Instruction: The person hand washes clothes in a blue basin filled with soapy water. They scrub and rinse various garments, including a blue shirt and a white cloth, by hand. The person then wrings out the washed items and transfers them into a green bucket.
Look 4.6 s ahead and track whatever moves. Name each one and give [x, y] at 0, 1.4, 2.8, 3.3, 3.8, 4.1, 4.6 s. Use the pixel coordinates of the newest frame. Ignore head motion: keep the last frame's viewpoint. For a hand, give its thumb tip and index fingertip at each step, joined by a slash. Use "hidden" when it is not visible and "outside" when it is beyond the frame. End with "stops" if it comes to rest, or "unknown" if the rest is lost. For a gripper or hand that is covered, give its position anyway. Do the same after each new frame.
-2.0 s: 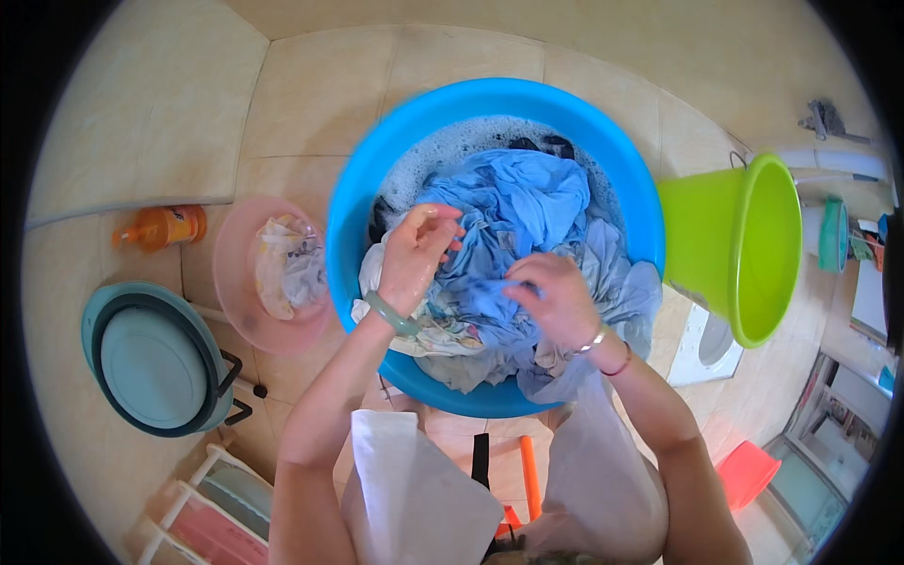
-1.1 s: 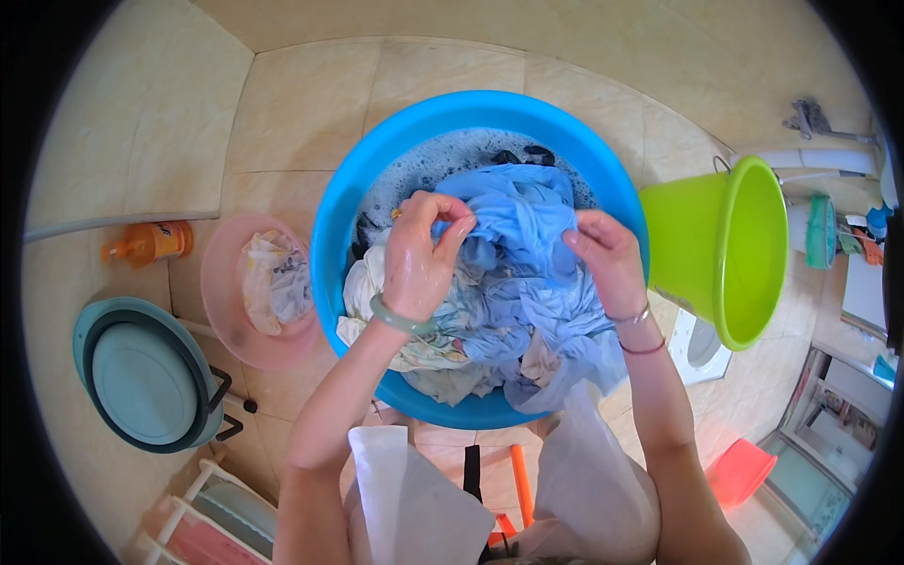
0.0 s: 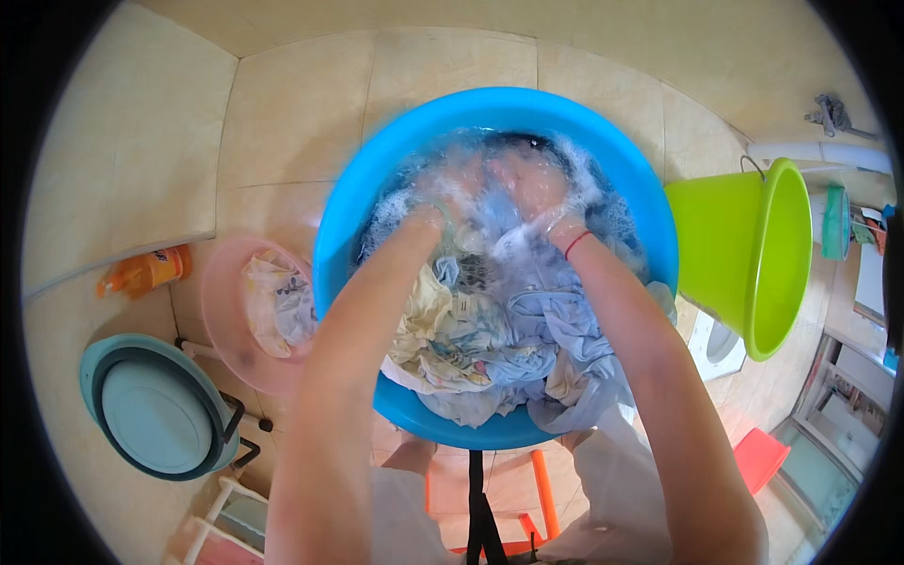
blue shirt: [494, 209] [528, 204] [552, 233] [551, 243] [543, 224] [535, 232] [570, 231]
left hand: [476, 183]/[471, 156] [518, 216]/[535, 215] [475, 176]/[490, 210] [473, 231]/[492, 244] [492, 219]/[493, 202] [479, 206]/[475, 209] [466, 207]/[487, 233]
right hand: [497, 171]/[502, 157] [533, 213]/[541, 222] [509, 301]/[506, 274] [460, 275]/[475, 277] [533, 246]/[541, 226] [574, 198]/[566, 211] [477, 257]/[489, 256]

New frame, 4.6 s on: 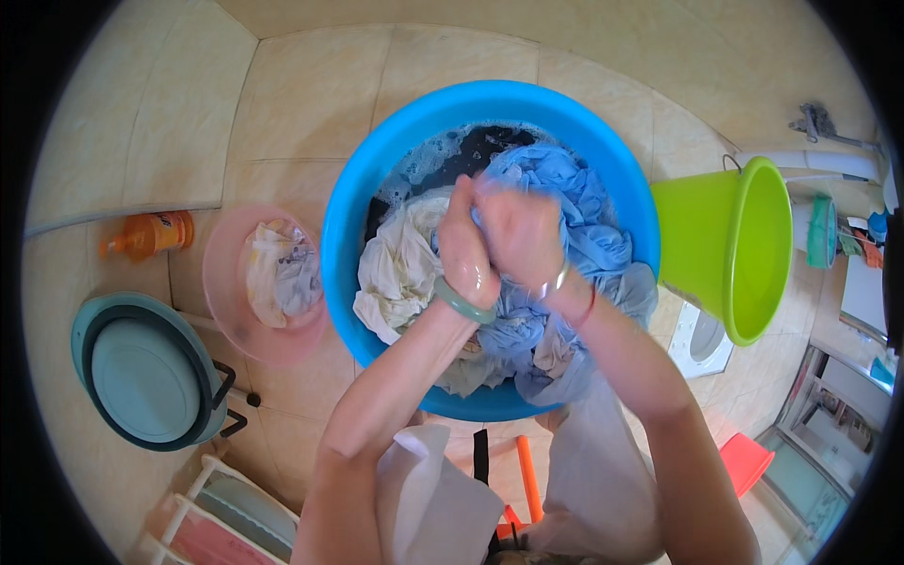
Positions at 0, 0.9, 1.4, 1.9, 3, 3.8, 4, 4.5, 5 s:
blue shirt: [558, 205] [555, 210] [538, 215] [524, 236] [587, 189] [497, 183] [499, 187] [504, 186] [663, 195]
left hand: [465, 181]/[483, 206] [462, 208]/[481, 212] [483, 198]/[476, 184] [457, 375]/[469, 364] [518, 167]/[532, 131] [471, 209]/[489, 178] [468, 203]/[493, 171] [462, 201]/[467, 188] [649, 93]/[617, 65]
right hand: [474, 223]/[484, 223] [467, 230]/[468, 228] [590, 249]/[594, 242] [565, 320]/[568, 300] [642, 210]/[642, 153] [520, 217]/[503, 186] [523, 218]/[514, 187] [539, 222]/[536, 204] [802, 160]/[809, 154]

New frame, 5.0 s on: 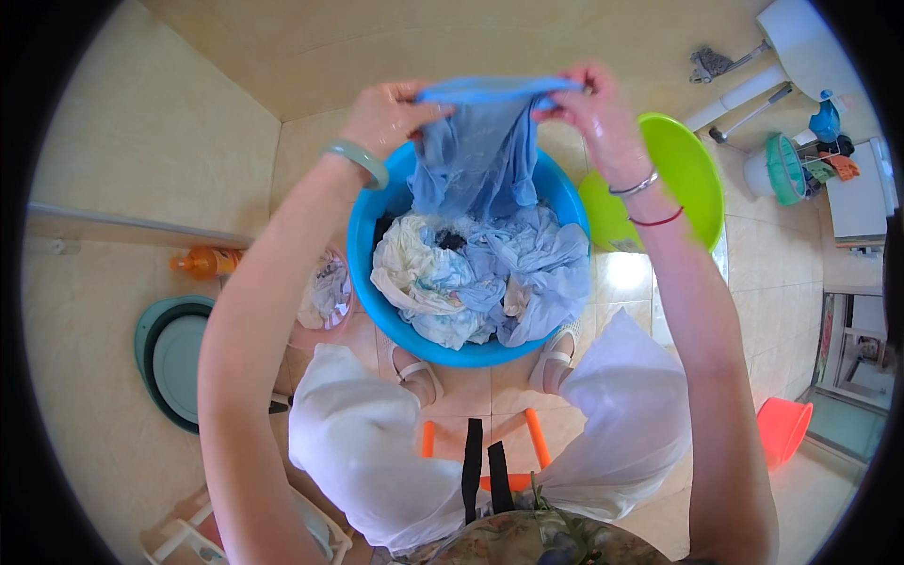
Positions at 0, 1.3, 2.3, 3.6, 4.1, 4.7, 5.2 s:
blue shirt: [480, 144] [470, 214] [477, 184] [495, 237] [487, 244] [489, 247] [492, 250]
left hand: [452, 109]/[451, 103] [454, 239]/[458, 210] [473, 177]/[467, 175] [480, 261]/[502, 265] [484, 265]/[508, 263] [461, 255]/[511, 239] [509, 255]/[522, 256]
right hand: [555, 90]/[563, 84] [477, 237]/[476, 213] [488, 177]/[490, 177] [518, 211]/[524, 192] [540, 234]/[528, 236] [511, 211]/[474, 210] [471, 218]/[462, 216]

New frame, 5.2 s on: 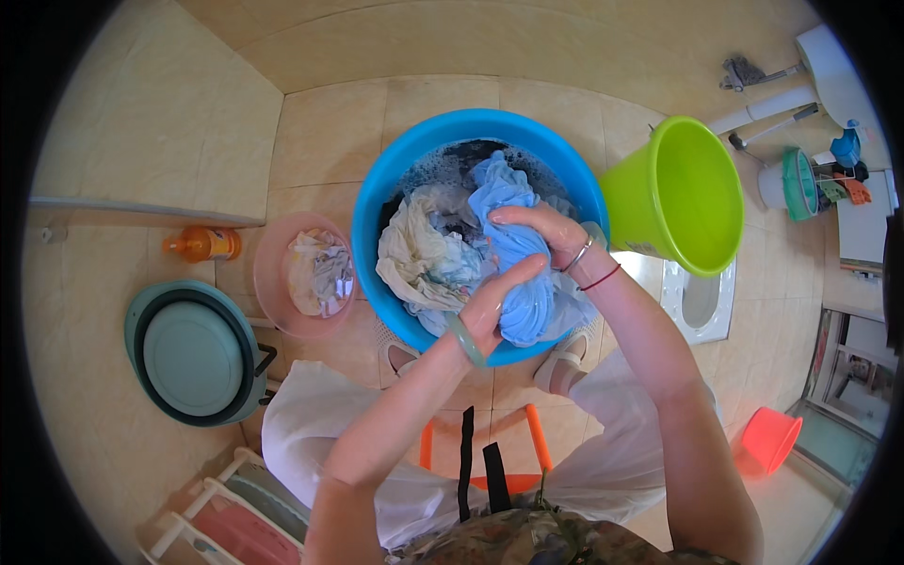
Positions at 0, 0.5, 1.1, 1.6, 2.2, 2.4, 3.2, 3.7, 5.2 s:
blue shirt: [516, 251] [500, 209] [504, 266] [512, 303] [521, 309] [524, 294] [526, 293] [563, 298] [516, 305]
left hand: [536, 260]/[545, 259] [542, 267]/[529, 265] [483, 244]/[497, 251] [501, 266]/[544, 264] [493, 308]/[549, 306] [494, 284]/[546, 279] [511, 249]/[539, 247] [519, 250]/[575, 224] [543, 266]/[530, 254]
right hand: [496, 215]/[483, 210] [479, 228]/[481, 200] [508, 238]/[516, 232] [547, 214]/[498, 231] [529, 214]/[526, 199] [542, 245]/[539, 216] [556, 255]/[548, 262] [616, 217]/[544, 158] [470, 216]/[479, 226]

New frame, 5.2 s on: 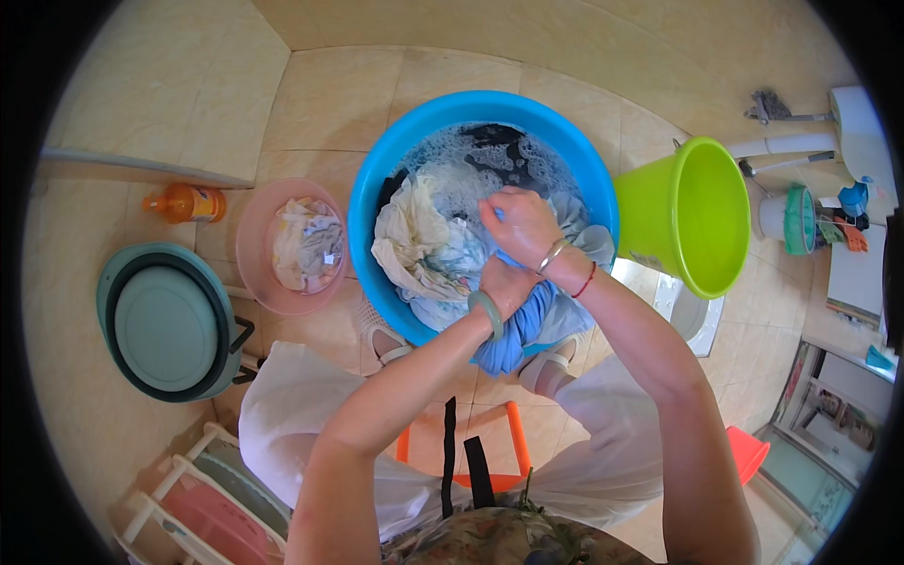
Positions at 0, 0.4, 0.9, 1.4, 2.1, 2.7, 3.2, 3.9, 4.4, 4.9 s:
blue shirt: [516, 304] [512, 284] [554, 212] [719, 216] [674, 220] [653, 247] [653, 247] hidden hidden hidden
cream-white cloth: [411, 233] [411, 233] [411, 233] [411, 233] [411, 233] [411, 233] [411, 233] [411, 233] [421, 200] [440, 213]
green bucket: [688, 216] [688, 216] [688, 216] [688, 216] [688, 216] [689, 218] [693, 251] [678, 246] stops
left hand: [550, 267]/[537, 252] [526, 246]/[530, 245] [559, 194]/[546, 170] [720, 175]/[704, 173] [651, 190]/[649, 175] [692, 227]/[691, 212] [627, 218]/[632, 213] [438, 255]/[448, 245] [423, 251]/[428, 239] [429, 205]/[422, 203]
right hand: [482, 206]/[490, 217] [505, 199]/[504, 186] [592, 283]/[612, 220] [748, 263]/[754, 232] [709, 223]/[705, 220] [667, 291]/[665, 278] [626, 246]/[616, 243] [519, 238]/[520, 222] [487, 259]/[493, 253] [503, 267]/[502, 267]

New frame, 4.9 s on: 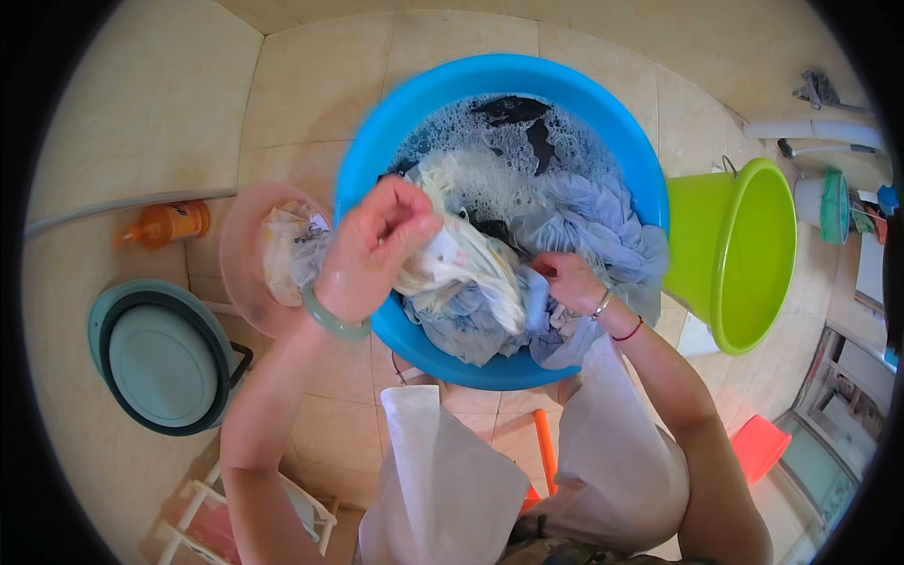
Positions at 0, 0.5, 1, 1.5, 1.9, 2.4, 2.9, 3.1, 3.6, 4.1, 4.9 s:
cream-white cloth: [449, 240] [543, 249] [461, 192] [461, 192] [461, 192] [466, 175] [505, 159] [436, 194] [432, 191] [464, 209] [461, 142]
pale lavender-blue garment: [593, 237] [593, 237] [593, 237] [593, 237] [593, 237] [593, 237] [593, 237] [585, 269] [601, 255] [617, 267] [552, 262]
white and blue patterned garment: [477, 311] [461, 322] [453, 323] [478, 287] [485, 305] [480, 281] stops
left hand: [434, 224]/[425, 220] [571, 213]/[567, 202] [505, 268]/[526, 219] [385, 266]/[411, 249] [437, 305]/[462, 282] [479, 259]/[476, 226] [414, 191]/[408, 173] [368, 199]/[361, 172] [546, 294]/[557, 281] [457, 186]/[464, 189] [458, 112]/[467, 100]
right hand: [532, 275]/[530, 274] [570, 210]/[560, 186] [462, 314]/[455, 295] [499, 281]/[501, 261] [475, 268]/[484, 249] [547, 155]/[536, 147] [597, 154]/[573, 132] [561, 229]/[559, 179] [624, 230]/[625, 209] [657, 263]/[661, 243] [564, 269]/[566, 241]

